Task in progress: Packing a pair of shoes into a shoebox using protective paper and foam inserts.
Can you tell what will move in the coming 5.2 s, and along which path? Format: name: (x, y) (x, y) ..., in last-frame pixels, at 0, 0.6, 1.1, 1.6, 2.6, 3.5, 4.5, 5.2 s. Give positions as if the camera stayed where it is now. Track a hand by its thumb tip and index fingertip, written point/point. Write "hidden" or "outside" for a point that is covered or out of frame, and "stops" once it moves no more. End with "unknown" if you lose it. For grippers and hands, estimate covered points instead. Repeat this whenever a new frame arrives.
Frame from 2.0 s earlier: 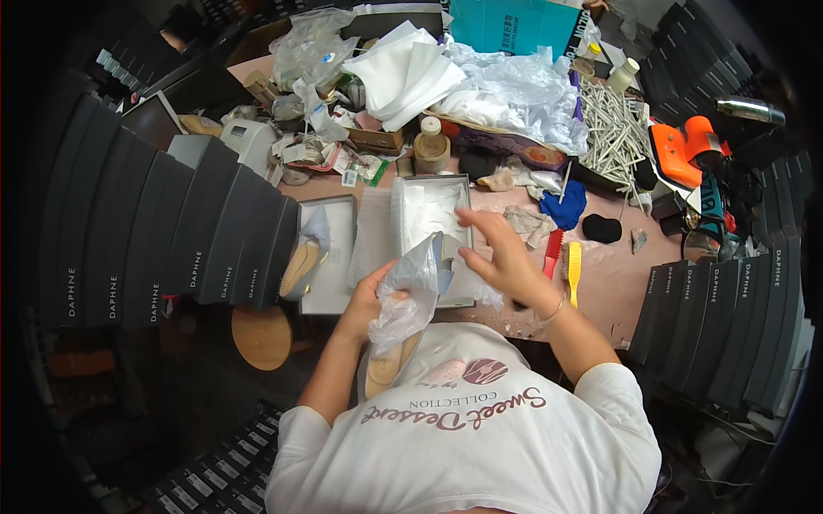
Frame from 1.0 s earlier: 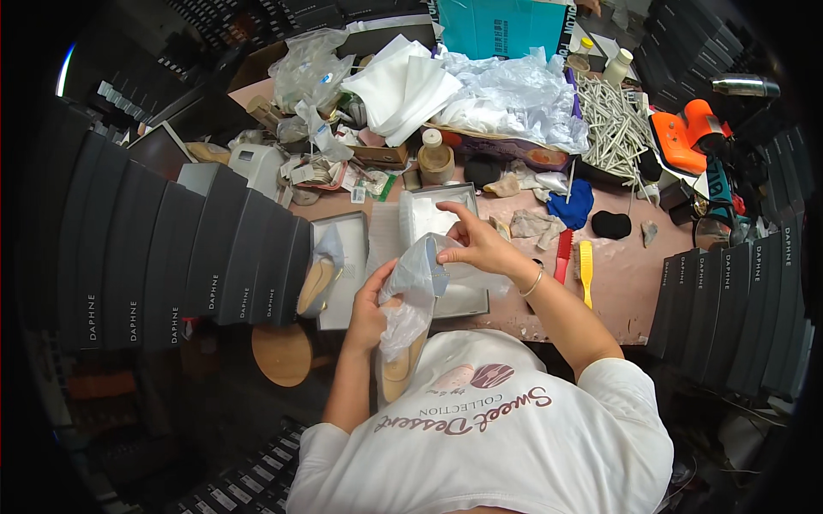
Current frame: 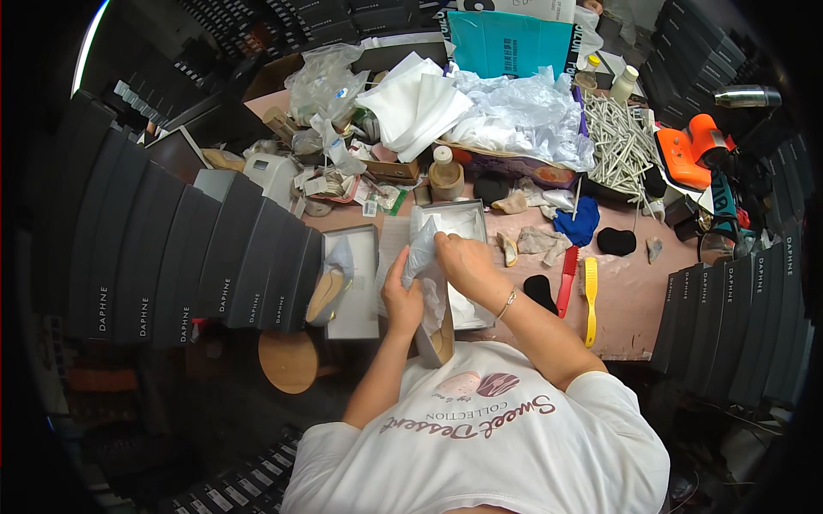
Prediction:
light blue high-heeled shoe: (431, 293) (450, 307) (453, 299) (459, 293) (458, 294) (459, 298) (445, 302) (455, 310)
thin translucent toe wrap: (426, 263) (437, 246) (454, 260) (467, 257) (462, 254) (458, 257) (433, 268) (442, 243)
left hand: (413, 282)/(405, 249) (443, 275)/(422, 239) (454, 256)/(434, 223) (465, 234)/(445, 235) (467, 232)/(447, 224) (454, 228)/(450, 221) (435, 278)/(427, 241) (457, 272)/(442, 260)
right hand: (445, 252)/(446, 246) (444, 266)/(446, 257) (462, 258)/(454, 247) (476, 239)/(468, 234) (471, 234)/(468, 231) (467, 235)/(453, 211) (447, 287)/(422, 240) (435, 274)/(427, 260)

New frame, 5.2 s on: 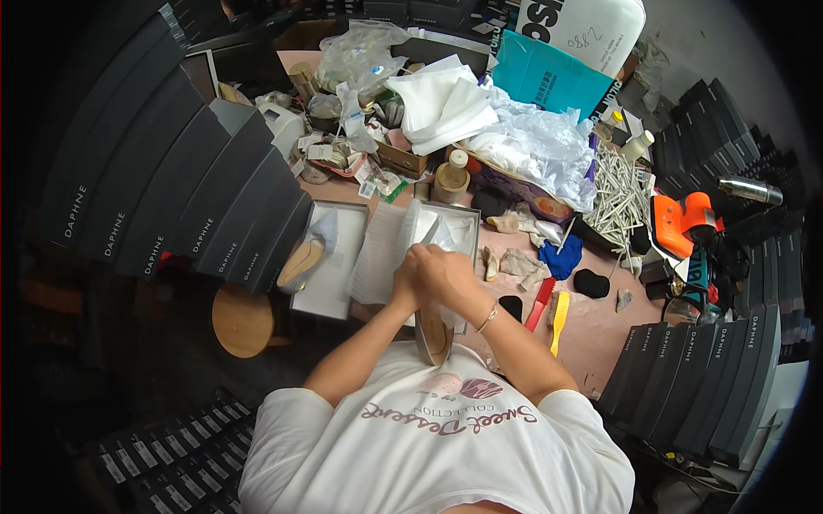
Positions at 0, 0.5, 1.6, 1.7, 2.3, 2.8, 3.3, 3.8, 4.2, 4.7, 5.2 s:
light blue high-heeled shoe: (433, 308) (432, 277) (419, 294) (418, 293) (413, 299) (406, 295) (450, 284) (455, 286) (453, 300) (458, 307) (446, 298)
light blue high-heeled shoe: (306, 254) (306, 254) (306, 254) (306, 254) (306, 254) (306, 254) (315, 253) (305, 250) (391, 271) (410, 275) (387, 267)
thin translucent toe wrap: (437, 240) (434, 257) (416, 248) (416, 247) (405, 251) (406, 248) (455, 249) (458, 252) (461, 254) (474, 261) (462, 252)
left hand: (443, 272)/(430, 257) (411, 283)/(425, 255) (414, 270)/(407, 255) (413, 270)/(406, 254) (400, 271)/(384, 239) (402, 260)/(386, 220) (309, 273)/(305, 254) (290, 262)/(295, 257) (379, 278)/(394, 303) (399, 282)/(412, 305) (381, 274)/(396, 302)
right hand: (424, 268)/(421, 253) (420, 300)/(419, 289) (430, 275)/(438, 241) (432, 276)/(438, 241) (417, 275)/(424, 246) (407, 294)/(421, 260) (446, 285)/(454, 286) (453, 298)/(461, 295) (450, 307)/(420, 307) (458, 312)/(429, 310) (437, 303)/(412, 304)

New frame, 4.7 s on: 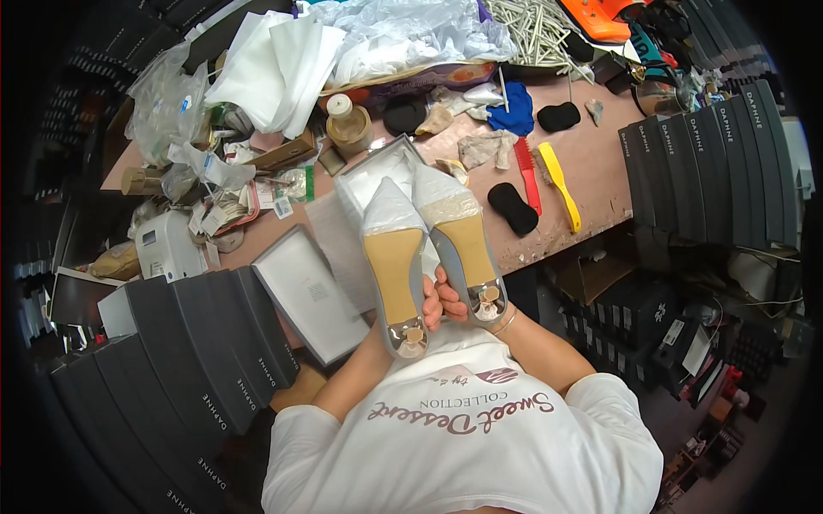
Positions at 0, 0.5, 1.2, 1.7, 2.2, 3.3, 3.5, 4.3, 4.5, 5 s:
light blue high-heeled shoe: (462, 244) (446, 250) (421, 213) (421, 213) (421, 213) (421, 213) (421, 213) (416, 217) (408, 306) (395, 303)
light blue high-heeled shoe: (397, 267) (371, 287) (354, 279) (359, 265) (327, 239) (337, 276) (300, 276) (302, 289) stops
thin translucent toe wrap: (444, 197) (427, 203) (401, 181) (401, 181) (401, 181) (401, 181) (401, 181) (408, 292) (401, 334) (413, 342)
black oval sponge: (513, 208) (513, 208) (513, 208) (513, 208) (420, 283) (363, 324) (445, 303) (532, 212) (418, 233) (379, 258)
left hand: (393, 279)/(424, 289) (372, 292)/(409, 305) (367, 287)/(393, 276) (368, 275)/(381, 259) (355, 251)/(366, 232) (325, 308)/(355, 270) (313, 287)/(301, 266) (417, 229)/(433, 200) (419, 282)/(434, 248) (346, 255)/(390, 241)
right hand: (470, 256)/(442, 278) (446, 273)/(424, 292) (436, 255)/(433, 232) (444, 270)/(441, 238) (447, 290)/(431, 267) (402, 346)/(373, 336) (457, 317)/(444, 302) (554, 229)/(547, 205) (469, 252)/(443, 237) (405, 281)/(381, 268)

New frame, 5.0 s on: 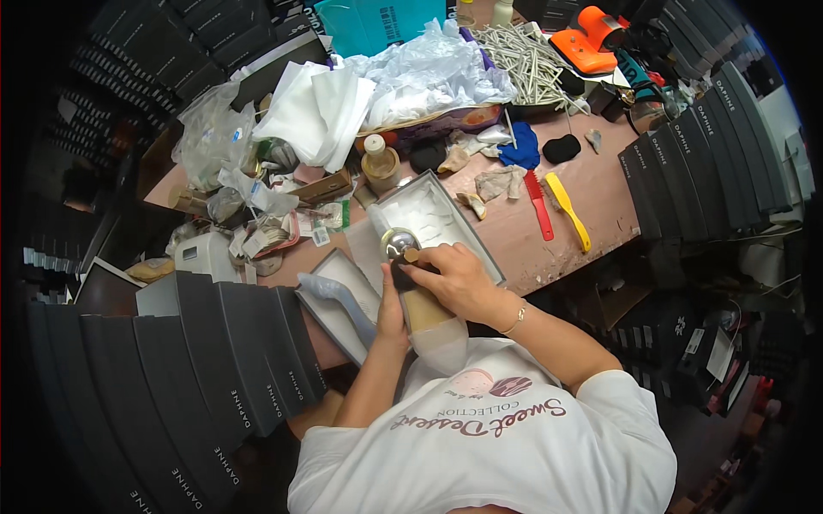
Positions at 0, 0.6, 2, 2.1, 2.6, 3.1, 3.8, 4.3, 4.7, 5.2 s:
light blue high-heeled shoe: (424, 306) (413, 279) (513, 251) (513, 251) (513, 251) (513, 251) (571, 284) (517, 282) (513, 275) (517, 269)
thin translucent toe wrap: (440, 346) (381, 255) (482, 225) (488, 223) (488, 223) (488, 223) (541, 254) hidden hidden hidden
black oval sponge: (409, 274) (499, 182) stops
white dust bag: (424, 218) (424, 218) (393, 241) (414, 255) (404, 277) (421, 285) (459, 260) (482, 223) (498, 267) (507, 257)
left hand: (382, 264)/(419, 254) (451, 307)/(453, 279) (355, 268)/(334, 227) (421, 296)/(383, 255) (389, 281)/(384, 262) (391, 304)/(388, 274) (447, 195)/(447, 178) (455, 244)/(469, 224) (503, 318)/(528, 298) (496, 337)/(489, 300)
right hand: (433, 285)/(412, 272) (476, 329)/(450, 271) (442, 210)/(425, 212) (431, 207)/(416, 212) (420, 264)/(413, 241) (422, 294)/(411, 273) (628, 341)/(585, 310) (561, 292)/(528, 292) (541, 293)/(521, 274) (495, 278)/(501, 248)

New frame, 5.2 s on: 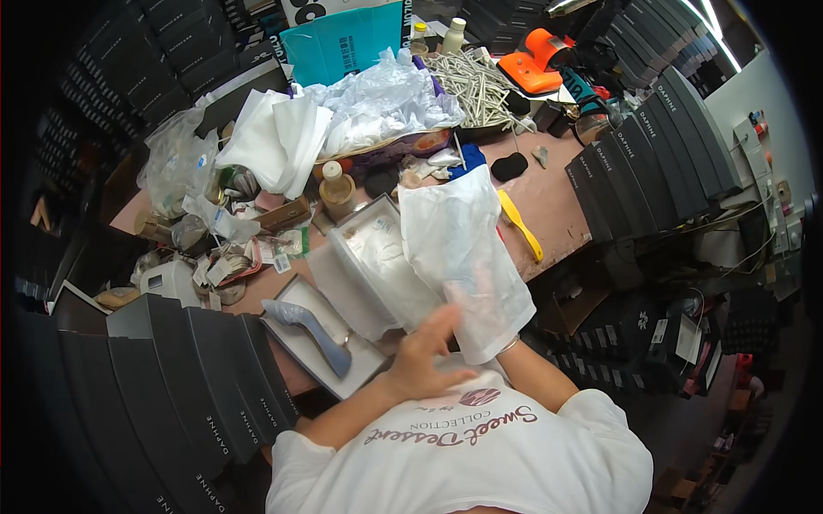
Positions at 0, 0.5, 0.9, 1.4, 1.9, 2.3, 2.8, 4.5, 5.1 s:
light blue high-heeled shoe: (473, 276) (455, 259) (475, 268) (479, 259) (490, 270) (497, 278) (540, 240) (383, 276) (383, 276)
light blue high-heeled shoe: (312, 330) (312, 330) (312, 330) (312, 330) (312, 330) (312, 330) (312, 330) (312, 330) (325, 319)
white dust bag: (463, 263) (459, 245) (475, 260) (478, 263) (478, 263) (497, 273) (539, 236) (386, 274) (386, 274)
white dust bag: (383, 251) (383, 251) (412, 259) (343, 223) (382, 329) (434, 305) (448, 303) (293, 441) (284, 410)
white ribbed foam sheet: (351, 283) (351, 283) (351, 283) (351, 283) (392, 257) (401, 249) (398, 249) (369, 278) (369, 278)
left hand: (460, 343)/(449, 309) (435, 318)/(414, 287) (397, 274)/(397, 246) (293, 254)/(287, 256) (384, 323)/(382, 308) (423, 304)/(421, 272) (440, 303)/(447, 259) (295, 436)/(281, 423) (276, 386)/(268, 380)
right hand: (453, 288)/(457, 260) (469, 276)/(458, 264) (479, 296)/(477, 275) (414, 293)/(412, 255) (446, 240)/(431, 224) (501, 255)/(499, 241) (538, 251)/(541, 244) (359, 364)/(328, 353) (367, 344)/(362, 326)

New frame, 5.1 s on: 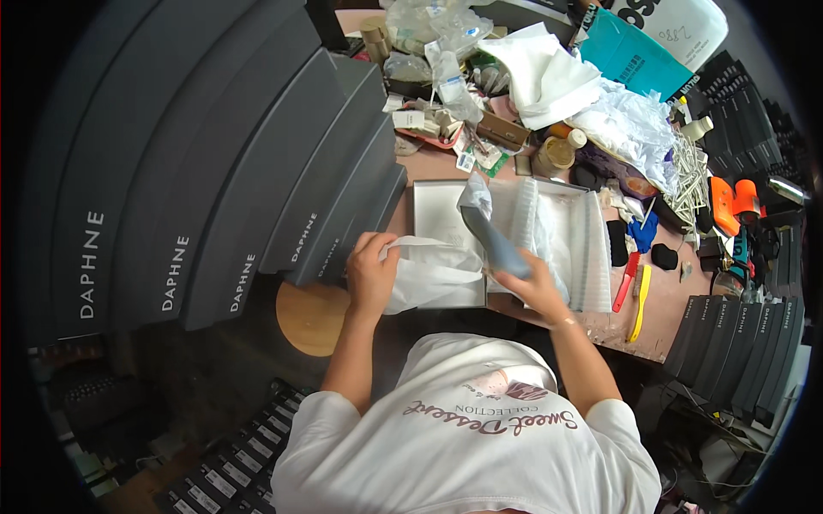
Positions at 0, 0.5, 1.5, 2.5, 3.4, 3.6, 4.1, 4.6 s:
light blue high-heeled shoe: (491, 234) (538, 294) (622, 292) (643, 293) stops
white dust bag: (428, 272) (480, 200) (629, 276) (642, 294) stops
white ribbed foam sheet: (553, 238) (553, 238) (553, 238) (581, 239) (573, 245) (574, 240) (593, 255) (606, 251)
left hand: (394, 247)/(392, 237) (482, 228)/(489, 213) (573, 363)/(594, 346) (512, 289)/(523, 273) (491, 271)/(494, 279) (509, 293)/(511, 290) (545, 276)/(543, 264) (541, 283)/(549, 246)
right hand: (502, 283)/(503, 266) (567, 334)/(554, 309) (595, 305)/(607, 286) (525, 292)/(525, 282) (532, 274)/(541, 261) (528, 277)/(536, 267) (593, 266)/(613, 255) (614, 252)/(617, 241)

